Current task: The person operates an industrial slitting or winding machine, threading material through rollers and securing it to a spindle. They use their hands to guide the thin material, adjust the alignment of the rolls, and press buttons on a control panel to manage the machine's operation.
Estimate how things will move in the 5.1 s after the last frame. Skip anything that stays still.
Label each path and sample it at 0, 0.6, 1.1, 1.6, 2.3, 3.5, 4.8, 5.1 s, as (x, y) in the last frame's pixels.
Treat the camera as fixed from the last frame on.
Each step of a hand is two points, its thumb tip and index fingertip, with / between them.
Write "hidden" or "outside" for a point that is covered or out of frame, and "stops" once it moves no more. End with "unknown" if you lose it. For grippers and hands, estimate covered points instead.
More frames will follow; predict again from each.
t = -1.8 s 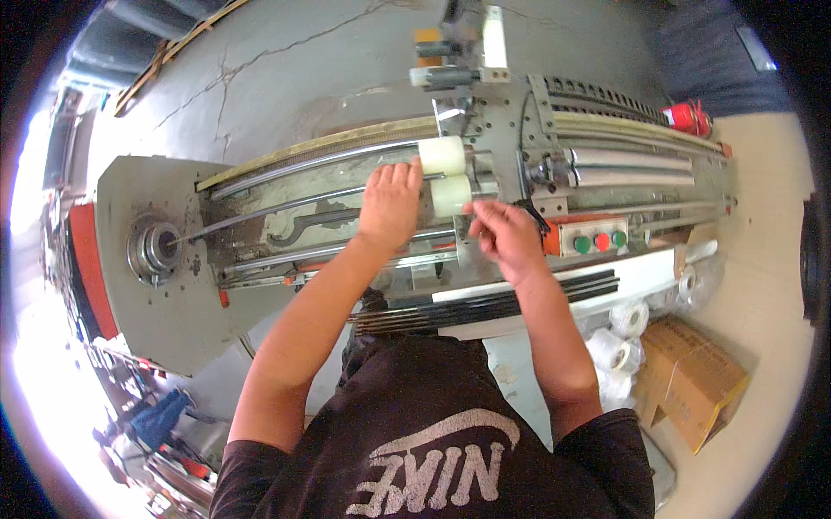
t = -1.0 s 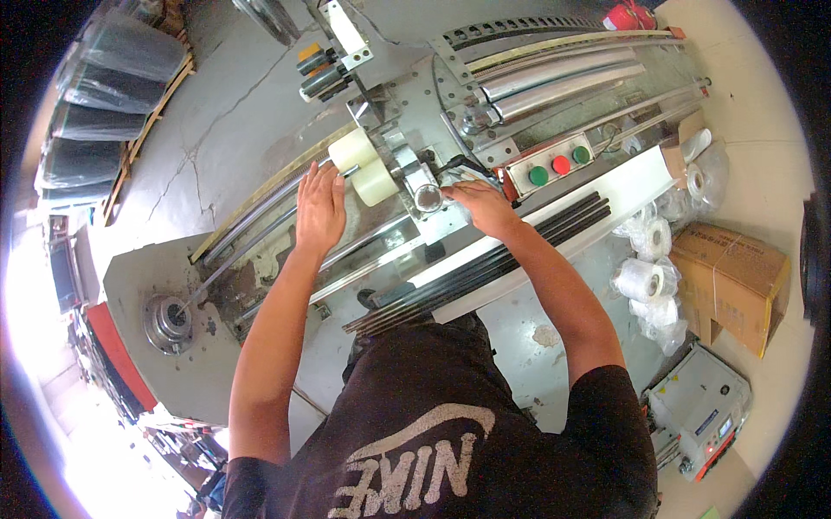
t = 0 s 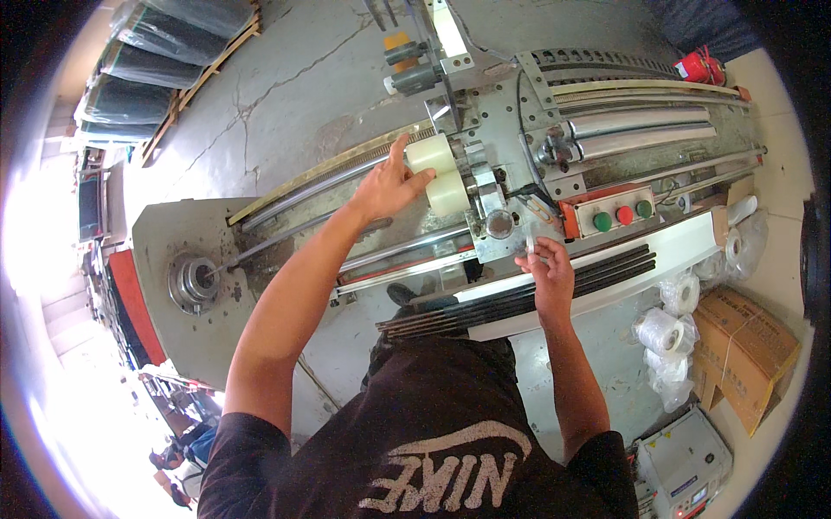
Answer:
film-wrapped dark rod: (318, 219) (314, 216) (316, 216) (314, 217) (305, 220) (325, 222) (517, 280) (521, 275)
small piece of tape: (530, 245) (450, 205) (434, 187) (431, 159) (449, 178) hidden hidden hidden
left hand: (428, 175)/(399, 135) (428, 172)/(409, 176) (431, 174)/(426, 180) (424, 178)/(425, 180) (430, 178)/(426, 177) (437, 196)/(431, 187) (408, 313)/(409, 303) (412, 307)/(410, 295)
right hand: (530, 255)/(536, 241) (447, 205)/(461, 191) (435, 199)/(448, 185) (446, 139)/(440, 140) (464, 166)/(452, 162) (505, 261)/(503, 244) (638, 242)/(634, 244) (636, 233)/(632, 239)

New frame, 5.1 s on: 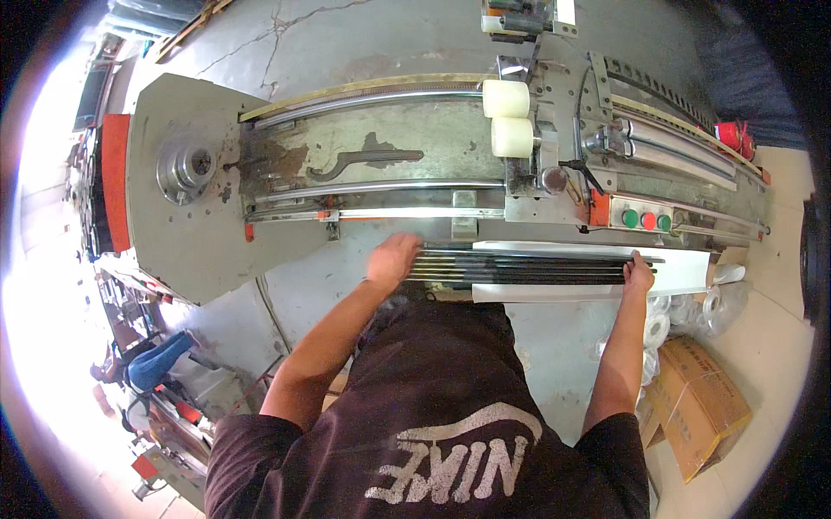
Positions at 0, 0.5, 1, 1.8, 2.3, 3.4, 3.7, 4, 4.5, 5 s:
dark rod with metal tip: (517, 262) (505, 261) (512, 270) (581, 118) (586, 118) (591, 124) (593, 130) (593, 127) (581, 119) (591, 119)
clear film strip: hidden hidden hidden hidden (478, 85) (479, 92) (481, 88) (495, 76) stops
left hand: (416, 253)/(418, 240) (395, 250)/(395, 253) (363, 255)/(366, 259) (428, 121)/(428, 126) (475, 85)/(466, 75) (471, 159)/(475, 158) (468, 154)/(461, 149) (489, 123)/(465, 110) (500, 146)/(495, 131) (498, 143)/(492, 98)
right hand: (638, 252)/(632, 256) (521, 267)/(524, 255) (475, 270)/(472, 258) (553, 137)/(550, 123) (553, 140)/(550, 124) (559, 152)/(555, 136) (557, 161)/(556, 142) (552, 156)/(549, 139) (553, 148)/(548, 128) (556, 139)/(553, 127)

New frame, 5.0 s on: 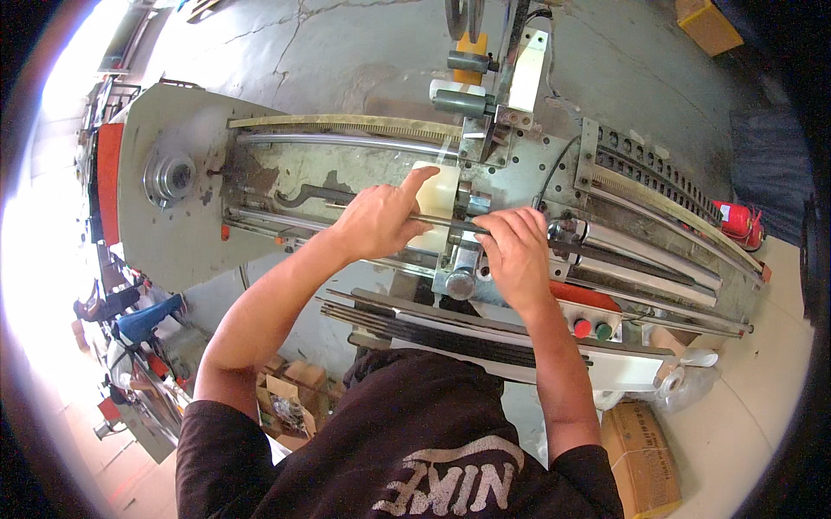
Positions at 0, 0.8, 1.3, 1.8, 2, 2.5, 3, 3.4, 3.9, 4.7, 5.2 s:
dark rod with metal tip: (513, 235) (515, 232) (540, 231) (533, 224) (532, 223) (509, 222) (480, 217) (381, 180) (379, 178) (364, 170) (360, 171)
left hand: (421, 227)/(428, 175) (437, 244)/(438, 206) (430, 249)/(436, 200) (435, 244)/(437, 197) (441, 245)/(444, 197) (441, 247)/(443, 199) (427, 236)/(429, 193) (299, 206)/(293, 165) (279, 201)/(270, 165) (262, 188)/(250, 151) (259, 182)/(256, 154)
right hand: (483, 235)/(482, 222) (484, 233)/(491, 224) (507, 248)/(514, 225) (575, 339)/(592, 318) (507, 341)/(511, 322) (456, 339)/(455, 323) (409, 329)/(409, 314) (359, 318)/(363, 293) (551, 230)/(588, 209) (556, 234)/(589, 210) (533, 236)/(561, 209)

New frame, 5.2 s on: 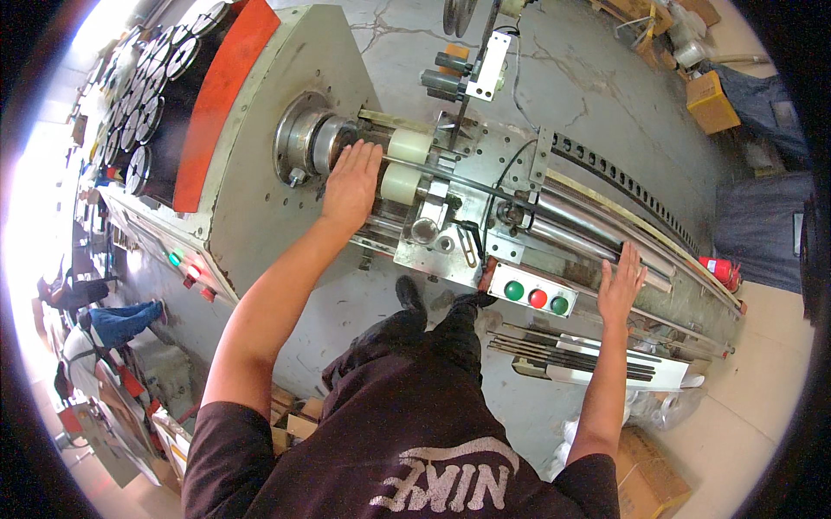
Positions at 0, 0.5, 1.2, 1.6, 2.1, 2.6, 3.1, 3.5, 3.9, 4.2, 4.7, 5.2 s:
dark rod with metal tip: (493, 191) (488, 191) (473, 186) (466, 184) (455, 180) (445, 177) (438, 175) (428, 171) (418, 168) (411, 166) (406, 163) (395, 160)
left hand: (367, 176)/(376, 145) (361, 178)/(376, 144) (359, 175)/(374, 143) (362, 169)/(374, 154) (368, 180)/(381, 155) (363, 178)/(377, 149) (353, 176)/(367, 147) (384, 187)/(400, 155) (362, 177)/(372, 150) (331, 168)/(338, 146) (375, 177)/(399, 149) (358, 168)/(371, 147)
right hand: (607, 262)/(627, 243) (599, 259)/(617, 240) (580, 250)/(599, 230) (563, 245)/(585, 225) (542, 238)/(565, 217) (531, 231)/(555, 211) (522, 228)/(547, 209) (484, 215)/(510, 193) (461, 206)/(487, 183) (453, 200)/(479, 179) (457, 201)/(484, 181) (469, 206)/(492, 183)

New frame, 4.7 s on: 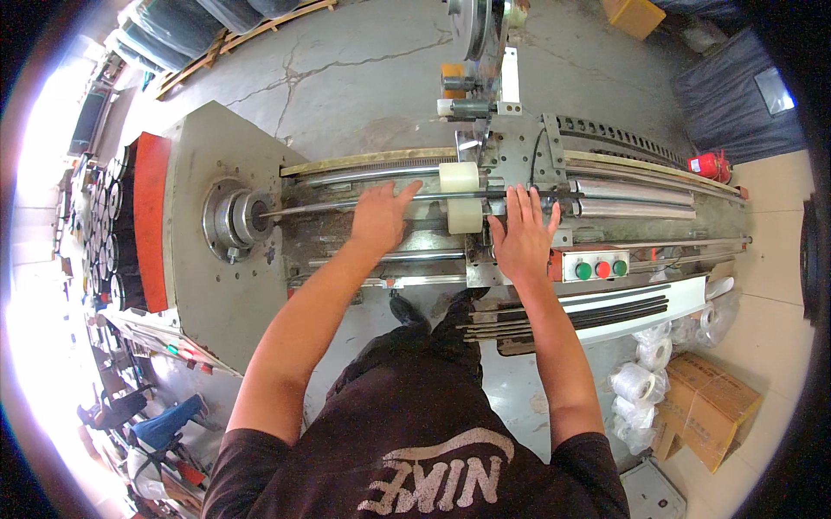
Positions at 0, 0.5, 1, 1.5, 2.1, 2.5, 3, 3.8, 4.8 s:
dark rod with metal tip: (428, 196) (415, 197) (401, 194) (404, 195) (413, 195) (390, 204) (376, 211) (365, 211) (369, 202)
left hand: (398, 220)/(415, 184) (375, 216)/(382, 190) (314, 219)/(309, 199) (359, 219)/(355, 188) (438, 216)/(435, 188) (356, 223)/(352, 200) (343, 226)/(336, 194) (454, 220)/(452, 198) (450, 222)/(451, 182)
right hand: (495, 218)/(514, 189) (506, 218)/(521, 188) (512, 213)/(527, 184) (494, 215)/(508, 184) (503, 219)/(515, 185) (506, 221)/(518, 189) (475, 148)/(476, 156) (480, 145)/(481, 152) (536, 262)/(528, 241)

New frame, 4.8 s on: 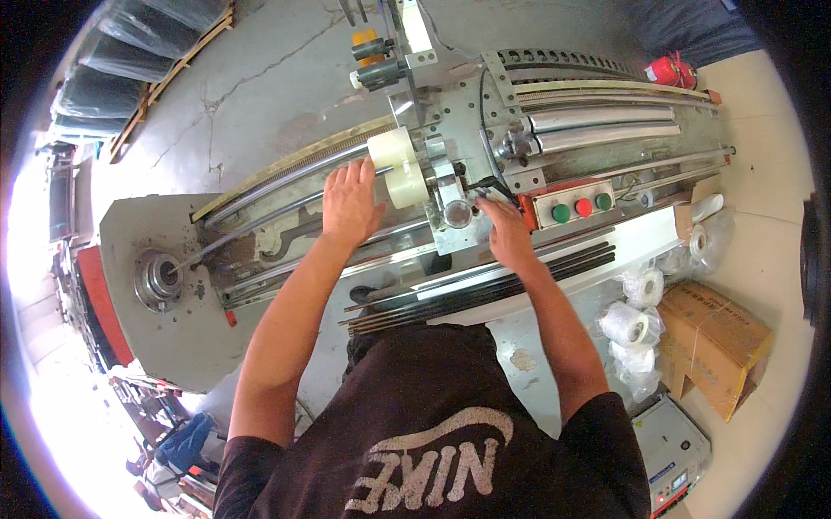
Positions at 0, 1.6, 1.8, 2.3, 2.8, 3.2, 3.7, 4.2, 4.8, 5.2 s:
dark rod with metal tip: (286, 210) (278, 210) (278, 208) (281, 205) (272, 200) (271, 202) stops
small piece of tape: hidden hidden (483, 224) (486, 225) (433, 194) (392, 171) (387, 166) (384, 138) (398, 154) (390, 152)
left hand: (381, 205)/(369, 161) (382, 199)/(367, 154) (386, 187)/(358, 135) (389, 169)/(377, 127) (378, 156)/(366, 159) (378, 154)/(371, 152) (380, 152)/(378, 160) (373, 147)/(369, 150) (374, 149)/(359, 151) (376, 152)/(366, 147)
right hand: (494, 223)/(479, 203) (470, 228)/(479, 225) (479, 227)/(490, 229) (488, 234)/(493, 223) (433, 202)/(445, 190) (393, 173)/(408, 165) (384, 178)/(399, 167) (396, 118)/(391, 118) (407, 142)/(402, 147) (400, 142)/(393, 133)

